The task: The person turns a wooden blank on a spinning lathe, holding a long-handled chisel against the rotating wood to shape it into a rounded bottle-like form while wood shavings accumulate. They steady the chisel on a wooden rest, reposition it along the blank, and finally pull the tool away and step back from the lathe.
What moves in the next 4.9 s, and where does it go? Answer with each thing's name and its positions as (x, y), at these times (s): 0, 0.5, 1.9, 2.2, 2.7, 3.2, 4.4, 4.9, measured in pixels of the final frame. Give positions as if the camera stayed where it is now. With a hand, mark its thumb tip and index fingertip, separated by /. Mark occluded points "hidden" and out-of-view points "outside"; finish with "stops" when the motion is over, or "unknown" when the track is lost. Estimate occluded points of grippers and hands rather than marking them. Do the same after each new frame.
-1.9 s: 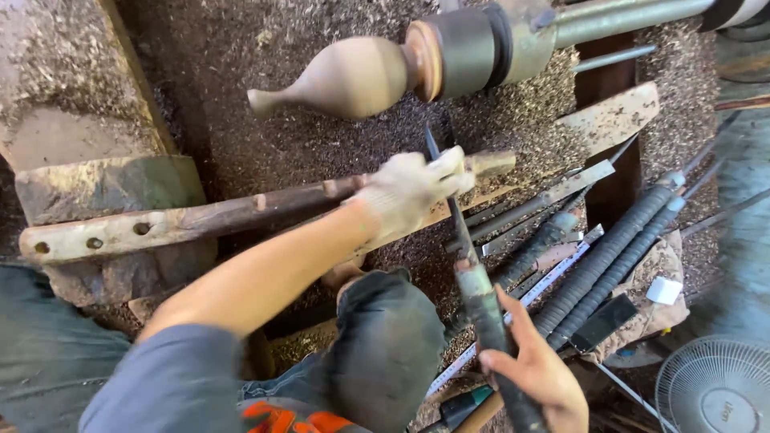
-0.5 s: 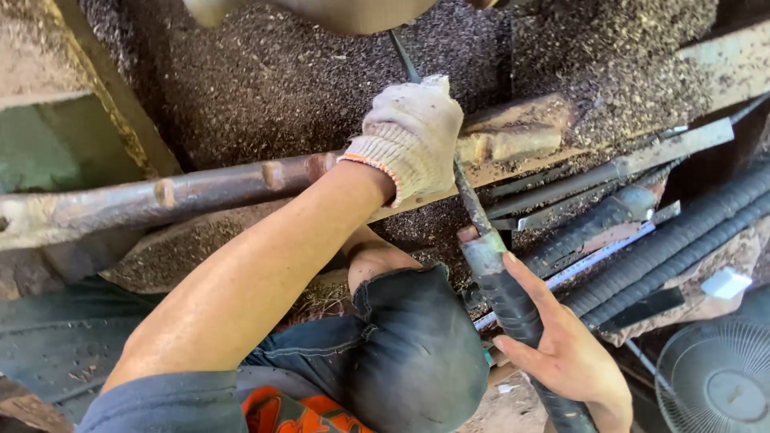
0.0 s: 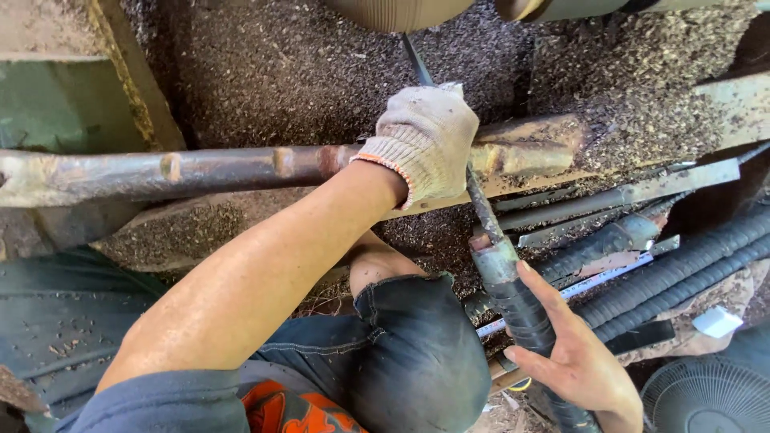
long chisel with black-wrapped handle: (496, 262) (479, 261) (527, 259) (552, 259) (548, 256) (538, 258) (521, 260) (522, 262)
left hand: (453, 168)/(445, 142) (450, 170)/(445, 135) (472, 155)/(488, 125) (486, 168)/(481, 148) (496, 169)/(486, 136) (495, 169)/(489, 128) (488, 170)/(486, 130) (487, 170)/(485, 132)
right hand: (511, 353)/(523, 269) (483, 353)/(498, 275) (546, 361)/(555, 275) (575, 356)/(571, 273) (570, 355)/(573, 278) (552, 353)/(558, 279) (524, 348)/(538, 283) (538, 361)/(543, 278)

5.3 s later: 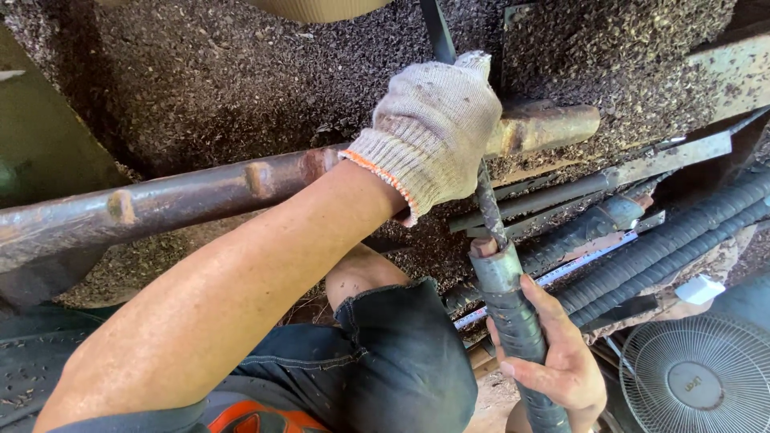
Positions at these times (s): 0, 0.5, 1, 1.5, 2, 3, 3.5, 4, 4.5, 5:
long chisel with black-wrapped handle: (497, 268) (493, 271) (489, 271) (485, 268) (489, 268) (487, 266) (483, 266) (509, 326) (483, 364) (452, 361)
notched wooden tool rest bar with holes: (152, 203) (152, 203) (152, 203) (152, 203) (152, 203) (152, 203) (152, 203) (152, 203) (152, 203) (327, 245)
left hand: (459, 165)/(458, 105) (459, 165)/(461, 119) (455, 168)/(459, 113) (453, 169)/(455, 129) (455, 168)/(457, 124) (458, 165)/(458, 120) (459, 160)/(465, 114) outside (419, 79)/outside (344, 224)/(374, 186)
right hand: (510, 369)/(521, 281) (503, 371)/(517, 283) (498, 370)/(513, 284) (492, 369)/(508, 284) (497, 367)/(512, 282) (485, 365)/(506, 284) (477, 364)/(501, 282) (508, 399)/(518, 348) outside/(509, 376) outside/(477, 386)

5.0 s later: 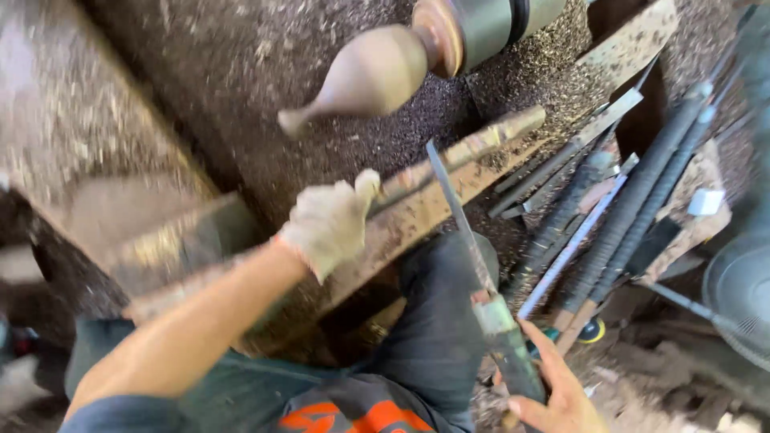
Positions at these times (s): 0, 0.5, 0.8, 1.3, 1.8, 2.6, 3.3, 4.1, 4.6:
long chisel with black-wrapped handle: (493, 315) (453, 304) (419, 261) (413, 250) (421, 245) (426, 234) (561, 245) (533, 209) (449, 189)
notched wooden tool rest bar with holes: (343, 220) (327, 216) (316, 220) (322, 219) stops
left hand: (356, 215)/(367, 185) (357, 219)/(381, 190) (388, 201)/(402, 180) (387, 195)/(387, 181) (385, 195)/(384, 181) (381, 195)/(378, 181) (412, 173)/(383, 139) (324, 95)/(308, 53) (255, 179)/(234, 138)
right hand: (520, 407)/(526, 332) (486, 381)/(477, 334) (430, 366)/(440, 291) (399, 358)/(438, 285) (423, 358)/(449, 281) (458, 343)/(467, 267) (572, 327)/(555, 293) (492, 219)/(486, 231) outside

